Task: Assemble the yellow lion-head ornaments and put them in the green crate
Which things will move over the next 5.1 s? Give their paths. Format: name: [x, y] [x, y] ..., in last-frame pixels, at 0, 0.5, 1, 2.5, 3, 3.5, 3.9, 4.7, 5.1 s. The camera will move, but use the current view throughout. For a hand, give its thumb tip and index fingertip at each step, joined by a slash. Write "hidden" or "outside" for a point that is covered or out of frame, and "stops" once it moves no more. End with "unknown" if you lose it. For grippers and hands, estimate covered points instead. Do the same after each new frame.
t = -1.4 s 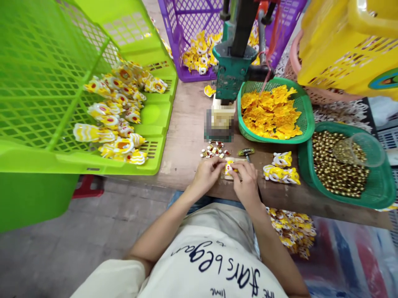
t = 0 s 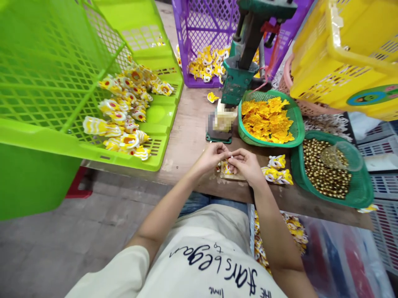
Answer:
small hammer with black handle: [247, 155] [247, 155] hidden [252, 177] [244, 181] [255, 172] [249, 156] stops
yellow and white lion ornament body: [228, 168] [228, 168] [230, 169] [232, 169] [232, 169] [232, 168] [230, 157] [240, 165] [236, 166]
small red and white insert: [229, 155] [229, 161] [230, 162] [230, 168] [230, 168] hidden hidden hidden hidden
left hand: [235, 152]/[227, 155] [230, 159]/[225, 164] [229, 161]/[224, 164] [226, 159]/[222, 162] [209, 156]/[206, 157] [233, 175]/[234, 160] [236, 164]/[226, 151] [245, 164]/[245, 156] [242, 165]/[240, 156]
right hand: [227, 159]/[230, 157] [227, 158]/[232, 163] [228, 157]/[233, 161] [256, 198]/[250, 205] [248, 196]/[244, 202] [259, 185]/[257, 183] [316, 169]/[310, 168] [246, 174]/[246, 166] [244, 172]/[239, 166]

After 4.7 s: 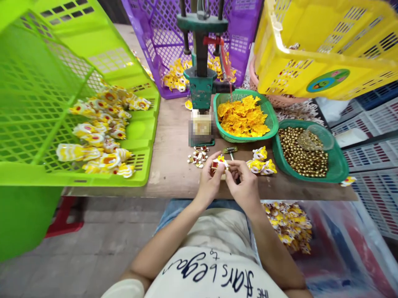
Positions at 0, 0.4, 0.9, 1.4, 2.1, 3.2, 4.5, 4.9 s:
yellow and white lion ornament body: [219, 165] [217, 166] [211, 155] [223, 159] [206, 174] [206, 164] [210, 171] [215, 175]
yellow lion face piece: [188, 105] [188, 105] [188, 105] [178, 105] [198, 162] [204, 155] [210, 162] hidden
plain yellow plastic back piece: hidden hidden hidden hidden hidden hidden [221, 159] [216, 168]
right hand: [226, 172]/[225, 165] [225, 170]/[220, 166] [216, 160]/[216, 149] [221, 164]/[224, 153] [209, 179]/[204, 161] [225, 140]/[222, 133] [221, 168]/[219, 153] [222, 171]/[216, 164]

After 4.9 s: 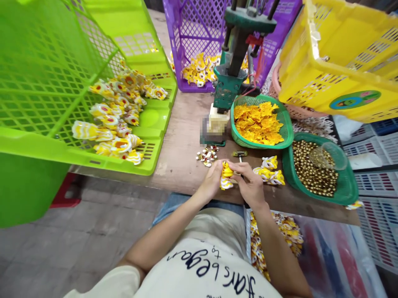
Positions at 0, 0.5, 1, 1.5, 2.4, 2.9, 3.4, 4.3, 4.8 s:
plain yellow plastic back piece: [228, 170] [228, 171] [230, 176] [232, 176] [234, 177] [234, 177] [234, 177] [234, 175] hidden
left hand: [223, 160]/[230, 162] [224, 160]/[231, 165] [227, 164]/[234, 167] [230, 167]/[237, 173] [233, 168]/[238, 168] [234, 169]/[236, 165] [234, 169]/[237, 167] [235, 169]/[237, 168] [238, 178]/[236, 169]
right hand: [232, 174]/[229, 166] [235, 176]/[232, 170] [233, 182]/[232, 176] [234, 183]/[235, 176] [235, 183]/[236, 180] [235, 183]/[236, 180] [235, 182]/[235, 180] [237, 182]/[236, 181] [235, 185]/[230, 186]

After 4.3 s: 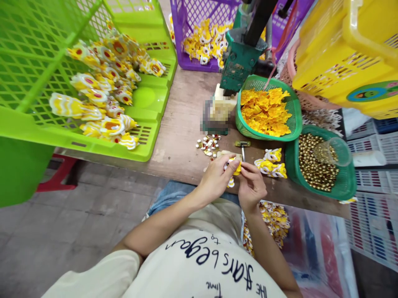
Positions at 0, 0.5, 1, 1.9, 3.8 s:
yellow and white lion ornament body: [234, 171] [231, 168] [217, 143] [220, 114] [220, 121]
left hand: [240, 159]/[241, 159] [242, 170]/[239, 160] [216, 126]/[221, 135] [212, 118]/[216, 115] [206, 107]/[210, 102]
right hand: [239, 173]/[239, 172] [238, 176]/[232, 178] [218, 151]/[220, 139] [224, 113]/[222, 117] [215, 141]/[230, 148]

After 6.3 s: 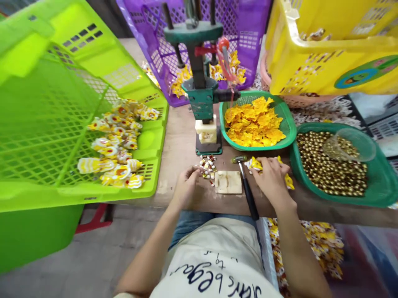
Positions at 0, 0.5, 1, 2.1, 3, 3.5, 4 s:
yellow and white lion ornament body: [149, 114] [149, 114] [149, 114] [200, 157] [225, 183] [224, 183] [221, 180]
yellow lion face piece: hidden hidden [176, 109] [189, 148] stops
right hand: [254, 168]/[257, 162] [228, 191]/[220, 186] [223, 183]/[217, 179] [237, 186]/[232, 179] [232, 180]/[231, 183] [229, 183]/[229, 186] [230, 181]/[229, 185]

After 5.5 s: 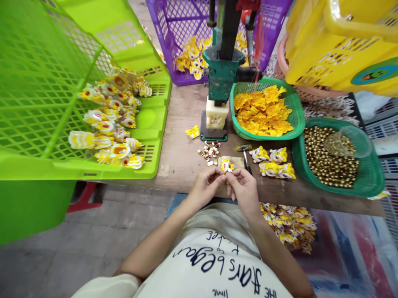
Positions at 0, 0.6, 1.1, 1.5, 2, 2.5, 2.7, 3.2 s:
small hammer with black handle: [247, 162] [247, 162] [247, 162] [248, 171] [256, 180] [244, 180] stops
small red and white insert: [225, 174] [224, 158] [227, 159] [225, 161] stops
left hand: [227, 176]/[224, 180] [223, 158]/[220, 162] stops
right hand: [226, 172]/[229, 177] [225, 157]/[229, 160] [225, 156]/[230, 161] [249, 186]/[251, 182] [254, 198]/[253, 190] [250, 194]/[246, 198] stops

